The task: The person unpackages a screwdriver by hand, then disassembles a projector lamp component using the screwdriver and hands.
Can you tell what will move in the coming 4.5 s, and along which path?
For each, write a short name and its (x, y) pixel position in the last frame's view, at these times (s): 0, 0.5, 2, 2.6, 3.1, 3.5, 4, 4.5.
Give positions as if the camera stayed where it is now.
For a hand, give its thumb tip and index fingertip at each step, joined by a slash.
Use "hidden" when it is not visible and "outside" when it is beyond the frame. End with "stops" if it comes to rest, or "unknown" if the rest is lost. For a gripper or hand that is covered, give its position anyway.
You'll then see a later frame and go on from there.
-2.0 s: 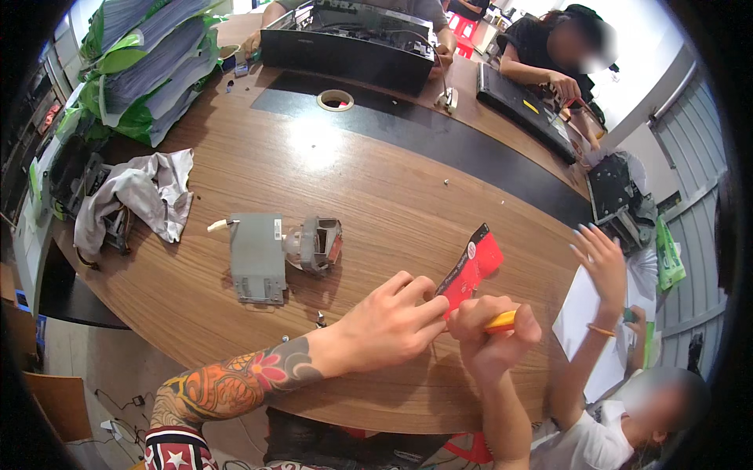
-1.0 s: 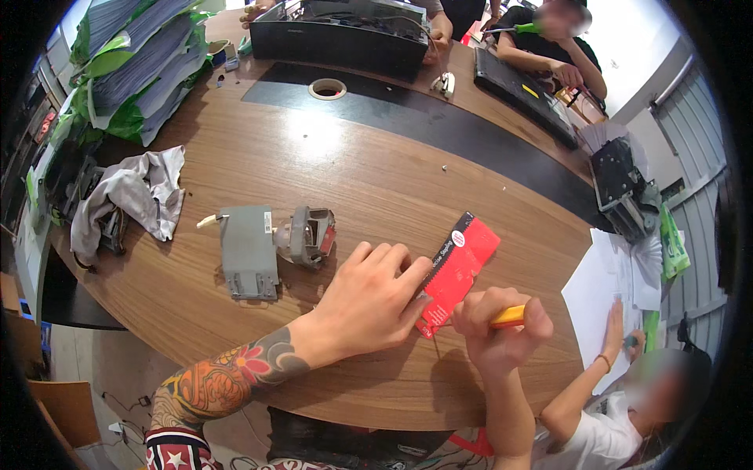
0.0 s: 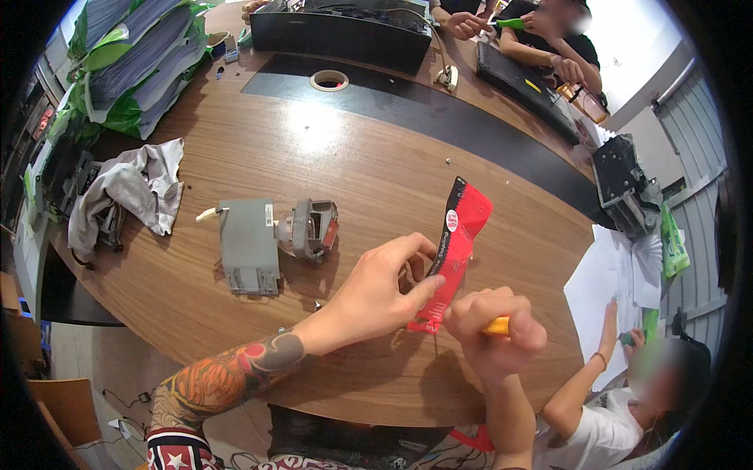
red and white screwdriver packaging card: (454, 253) (441, 259) (395, 207) (403, 218) (423, 237) (432, 277) (434, 287) (433, 274)
yellow and red screwdriver: (494, 327) (515, 315) (502, 285) (501, 288) (564, 265) (520, 312) (534, 321) (526, 329)
left hand: (436, 287)/(436, 255) (436, 265)/(433, 251) (374, 194)/(381, 167) (384, 197)/(391, 180) (421, 256)/(422, 217) (417, 270)/(424, 235) (421, 276)/(410, 258) (418, 255)/(420, 233)
right hand: (523, 316)/(471, 345) (538, 301)/(492, 331) (458, 296)/(463, 282) (457, 305)/(460, 287) (553, 258)/(544, 271) (577, 280)/(550, 319) (527, 319)/(510, 349) (497, 310)/(502, 350)

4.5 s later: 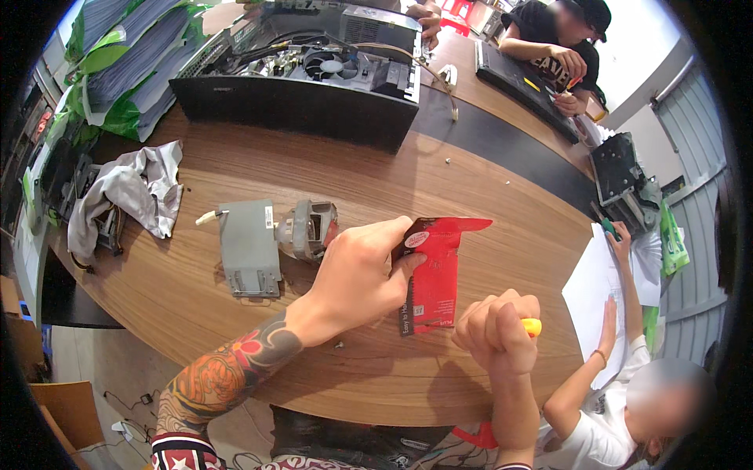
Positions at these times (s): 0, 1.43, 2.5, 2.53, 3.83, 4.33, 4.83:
red and white screwdriver packaging card: (434, 274) (466, 285) (433, 241) (430, 239) (403, 287) (409, 254) (464, 244)
yellow and red screwdriver: (527, 328) (561, 272) (461, 237) (461, 241) (452, 235) (461, 217) (461, 216)
projector lamp with wired metal plate: (278, 240) (278, 240) (278, 240) (278, 240) (288, 254) (444, 293) (402, 277)
left hand: (419, 256)/(421, 234) (449, 285)/(427, 276) (217, 251)/(220, 246) (207, 248)/(207, 240) (219, 209)/(230, 195) (411, 238)/(403, 233) (355, 247)/(346, 236)
right hand: (498, 310)/(504, 349) (616, 239)/(570, 259) (448, 238)/(455, 219) (447, 239)/(454, 220) (439, 231)/(450, 224) (456, 220)/(465, 205) (457, 217)/(466, 201)

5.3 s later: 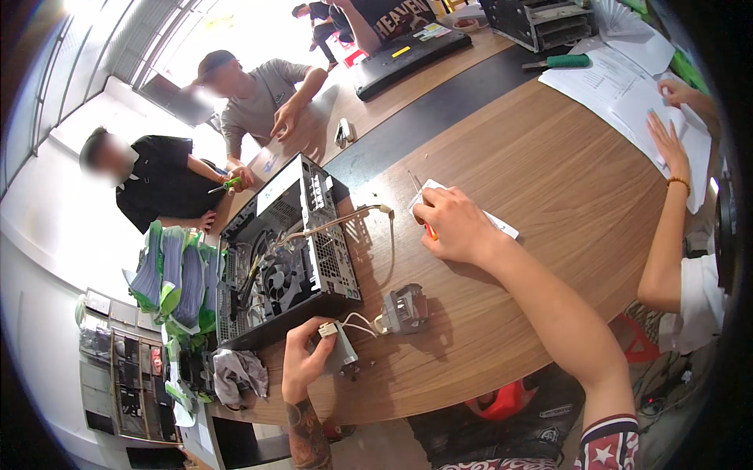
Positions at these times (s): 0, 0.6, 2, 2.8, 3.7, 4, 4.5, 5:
yellow and red screwdriver: (429, 229) (431, 231) (447, 201) (459, 213) (461, 202) (463, 202) (440, 183) (446, 166)
projector lamp with wired metal plate: (379, 323) (383, 322) (406, 309) (407, 304) (410, 304) (410, 308) (418, 306) (424, 309)
left hand: (333, 333)/(336, 327) (322, 347)/(316, 326) (427, 329)/(393, 284) (428, 324)/(392, 278) (425, 328)/(393, 286) (423, 331)/(396, 288) (411, 333)/(405, 289) (408, 329)/(416, 299)
right hand: (426, 230)/(424, 220) (427, 230)/(425, 220) (434, 179)/(435, 205) (441, 170)/(463, 221) (448, 162)/(463, 213) (450, 161)/(468, 214) (437, 177)/(426, 183) (453, 157)/(426, 177)

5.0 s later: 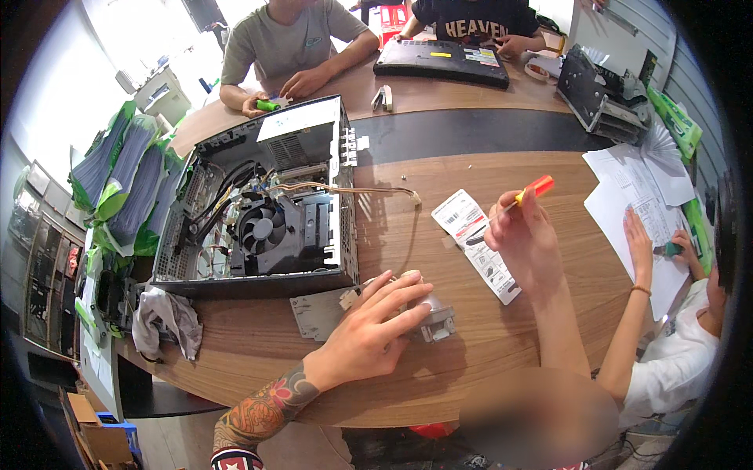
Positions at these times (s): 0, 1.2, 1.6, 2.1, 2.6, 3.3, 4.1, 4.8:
yellow and red screwdriver: (524, 196) (512, 220) (496, 224) (486, 230) (487, 228) (481, 222) (481, 228) (497, 234)
left hand: (399, 335)/(429, 309) (408, 339)/(427, 290) stops
right hand: (534, 193)/(499, 196) (484, 235)/(465, 227) (466, 258)/(463, 252) (456, 266)/(453, 258) (457, 264)/(453, 256) (457, 254)/(445, 247) (454, 259)/(459, 219) (494, 240)/(467, 244)

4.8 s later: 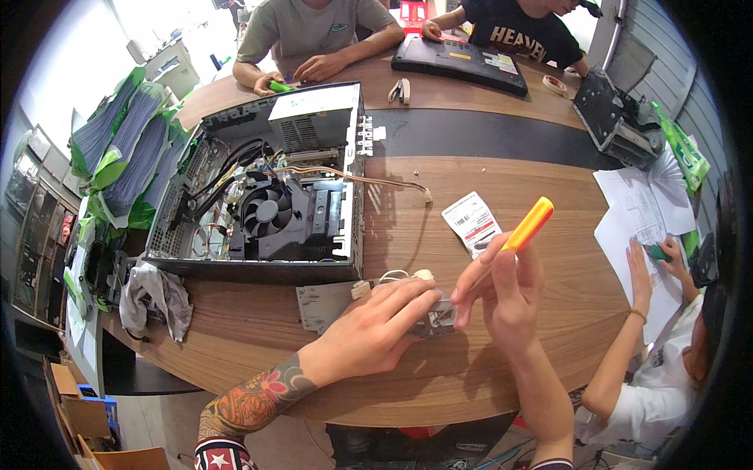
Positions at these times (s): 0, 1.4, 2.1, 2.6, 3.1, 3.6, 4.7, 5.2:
yellow and red screwdriver: (515, 242) (485, 243) (478, 283) (472, 272) (479, 268) (473, 281) (453, 264) (459, 270)
left hand: (408, 338)/(439, 293) (403, 335)/(438, 291) (404, 332)/(439, 293) (405, 335)/(433, 297) (403, 336)/(436, 293) (402, 330)/(438, 291) (413, 349)/(438, 305) (422, 339)/(440, 311)
right hand: (513, 248)/(484, 249) (459, 274)/(444, 270) (440, 312)/(447, 289) (442, 309)/(434, 292) (444, 303)/(438, 299) (440, 311)/(440, 302) (438, 302)/(426, 296) (439, 311)/(432, 303)

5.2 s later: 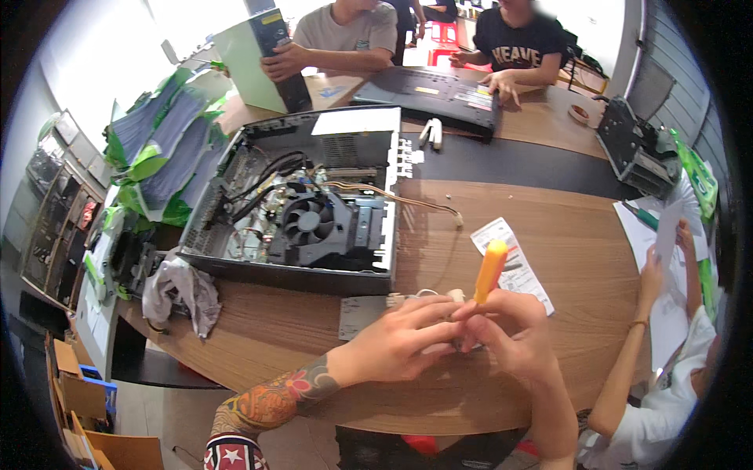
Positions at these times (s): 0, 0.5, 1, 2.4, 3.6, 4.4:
yellow and red screwdriver: (485, 288) (496, 303) (489, 304) (494, 313) (494, 340) (500, 337)
projector lamp with wired metal plate: (461, 341) (463, 335) (461, 331) (457, 323) stops
left hand: (444, 352)/(463, 326) (445, 350)/(461, 330) (450, 353)/(461, 329) (452, 354)/(462, 334) (452, 355)/(457, 343) (457, 353)/(456, 342)
right hand: (465, 324)/(458, 316) (460, 339)/(464, 323) (472, 335)/(465, 325) (469, 341)/(463, 330) (474, 356)/(461, 346) (481, 351)/(461, 345)

